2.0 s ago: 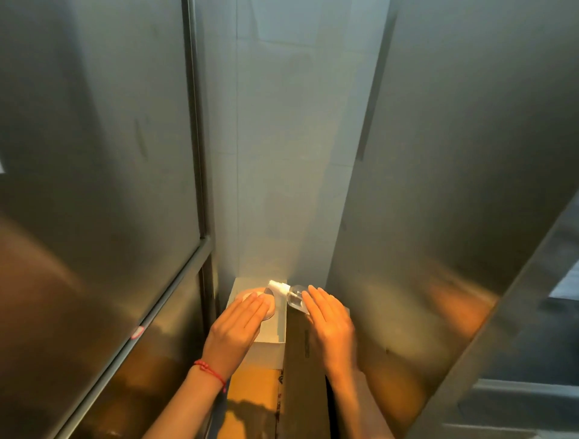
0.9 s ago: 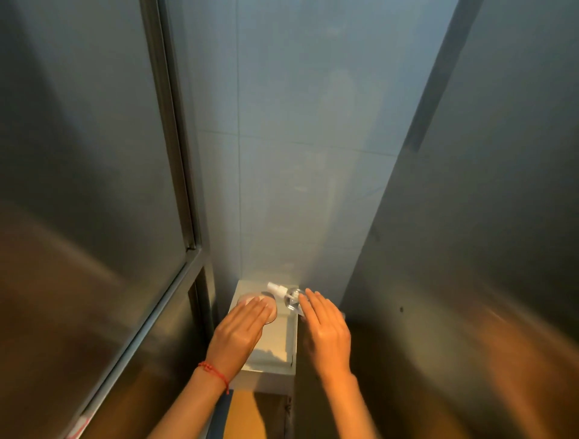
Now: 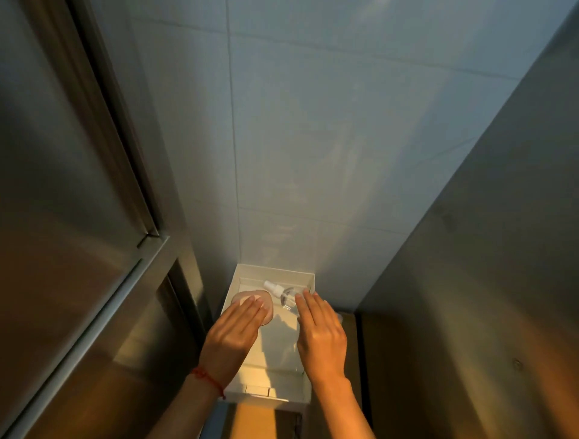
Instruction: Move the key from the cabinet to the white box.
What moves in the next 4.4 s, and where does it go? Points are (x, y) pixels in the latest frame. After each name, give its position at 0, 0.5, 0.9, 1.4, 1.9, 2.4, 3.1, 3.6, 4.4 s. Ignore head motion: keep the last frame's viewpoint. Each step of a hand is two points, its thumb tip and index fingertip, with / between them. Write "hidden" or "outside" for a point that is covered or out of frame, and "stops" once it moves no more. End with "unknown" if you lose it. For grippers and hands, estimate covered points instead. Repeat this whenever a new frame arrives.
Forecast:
round pink puff case: (252, 308) (257, 308) (255, 305) (258, 314) (258, 316) (255, 315) (253, 314) (254, 317) (255, 322)
clear spray bottle: (293, 299) (285, 298) (277, 296) (276, 308) (275, 309) (275, 313) (274, 313) (279, 315) (279, 315)
left hand: (263, 320)/(264, 307) (266, 322)/(265, 307) (266, 312)/(265, 307) (258, 334)/(264, 313) (261, 339)/(266, 319) (254, 339)/(261, 320) (256, 343)/(258, 322) (267, 306)/(265, 285) (278, 241)/(269, 212)
right hand: (304, 336)/(299, 303) (294, 334)/(291, 303) (286, 333)/(281, 302) (279, 347)/(280, 316) (279, 344)/(278, 315) (282, 345)/(278, 317) (281, 317)/(281, 297) (280, 298)/(286, 281) (300, 235)/(312, 215)

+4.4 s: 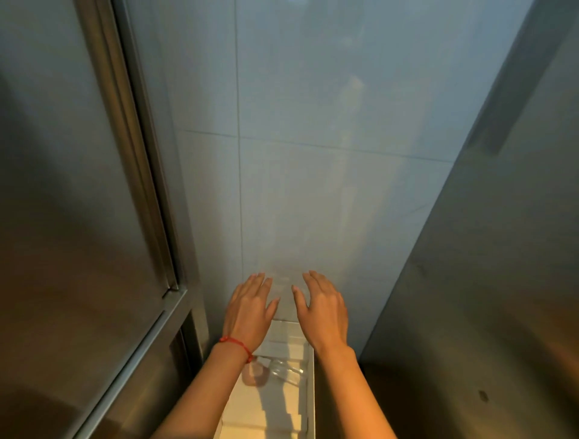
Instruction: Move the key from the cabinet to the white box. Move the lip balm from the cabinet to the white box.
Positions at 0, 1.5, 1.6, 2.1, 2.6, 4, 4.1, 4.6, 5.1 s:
left hand: (276, 291)/(269, 265) outside/(121, 367) outside/(74, 399) unknown
right hand: (295, 284)/(305, 267) (223, 417)/(233, 330) outside/(210, 355) unknown

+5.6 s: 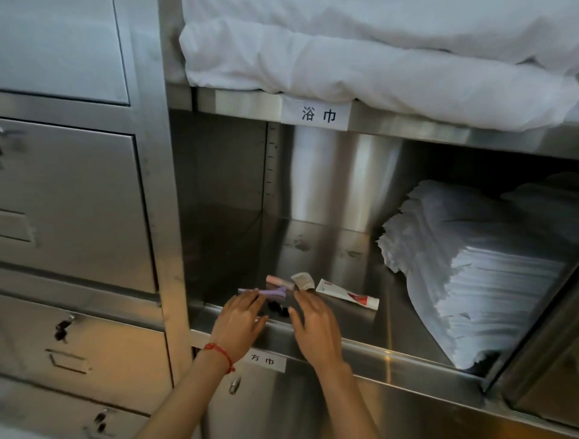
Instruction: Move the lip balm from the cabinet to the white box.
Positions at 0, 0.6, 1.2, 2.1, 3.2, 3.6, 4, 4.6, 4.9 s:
black-headed key with ring: (251, 297) (251, 297) (251, 297) (284, 311) (301, 316) hidden hidden hidden hidden
black-headed key: (281, 310) (281, 310) (281, 310) (308, 322) (327, 339) (365, 369) (441, 420) outside outside
left hand: (267, 321)/(266, 296) (260, 338)/(259, 309) (269, 314)/(267, 289) (290, 338)/(299, 309) (286, 364)/(306, 331) (333, 339)/(347, 346) (405, 391)/(428, 400) outside outside
right hand: (290, 308)/(293, 284) (277, 312)/(276, 294) (272, 311)/(273, 294) (305, 357)/(306, 328) (328, 362)/(329, 333) (372, 382)/(367, 357) outside/(448, 410) outside outside

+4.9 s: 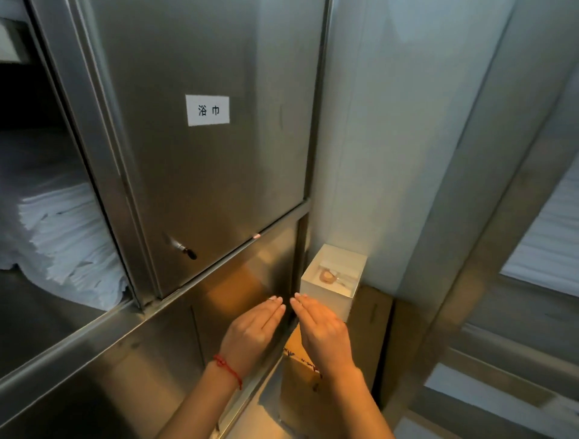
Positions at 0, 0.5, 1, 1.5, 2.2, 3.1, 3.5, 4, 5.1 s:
black-headed key with ring: hidden hidden hidden (323, 227) (338, 223) (339, 231) (340, 240) (337, 255) (332, 268)
black-headed key: (283, 307) (329, 286) (329, 263) (339, 243) (352, 235) (350, 243) (349, 254) (345, 265) (339, 278)
left hand: (279, 314)/(284, 307) (308, 299)/(323, 279) (306, 273)/(320, 254) (318, 257)/(330, 240) (332, 250)/(344, 233) (335, 253)/(343, 239) (338, 259)/(344, 248) (335, 277)/(342, 263) (329, 286)/(336, 275)
right hand: (299, 314)/(291, 302) (331, 296)/(331, 275) (329, 273)/(331, 254) (338, 255)/(339, 236) (355, 244)/(354, 228) (353, 253)/(351, 237) (351, 264)/(350, 249) (347, 274)/(346, 260) (336, 289)/(338, 276)

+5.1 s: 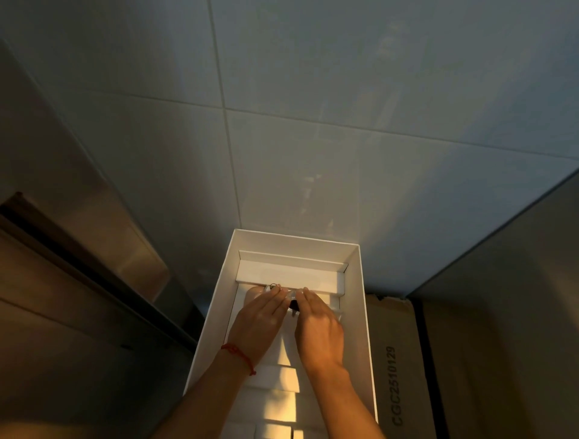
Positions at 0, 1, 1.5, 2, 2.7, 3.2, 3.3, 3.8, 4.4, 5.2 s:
black-headed key with ring: (273, 288) (271, 289) hidden hidden (271, 314) stops
black-headed key: (294, 306) (290, 313) (288, 329) stops
left hand: (274, 334)/(286, 305) (276, 338)/(280, 308) (285, 307)/(286, 288) (305, 303)/(304, 267) (428, 109)/(396, 16) unknown
right hand: (296, 349)/(293, 310) (298, 309)/(298, 275) (300, 336)/(305, 300) (336, 270)/(345, 235) (549, 71)/(529, 4) unknown

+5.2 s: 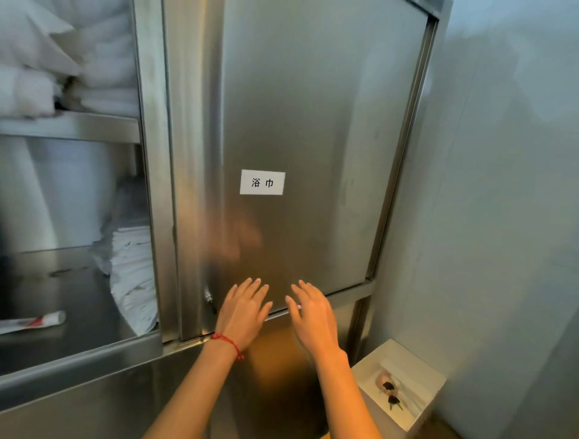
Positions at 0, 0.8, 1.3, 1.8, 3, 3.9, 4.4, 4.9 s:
left hand: (271, 296)/(267, 275) (177, 338)/(167, 310) (62, 369)/(51, 334) outside outside outside outside outside
right hand: (287, 293)/(292, 278) (194, 327)/(192, 302) (78, 355)/(84, 324) outside outside outside outside outside

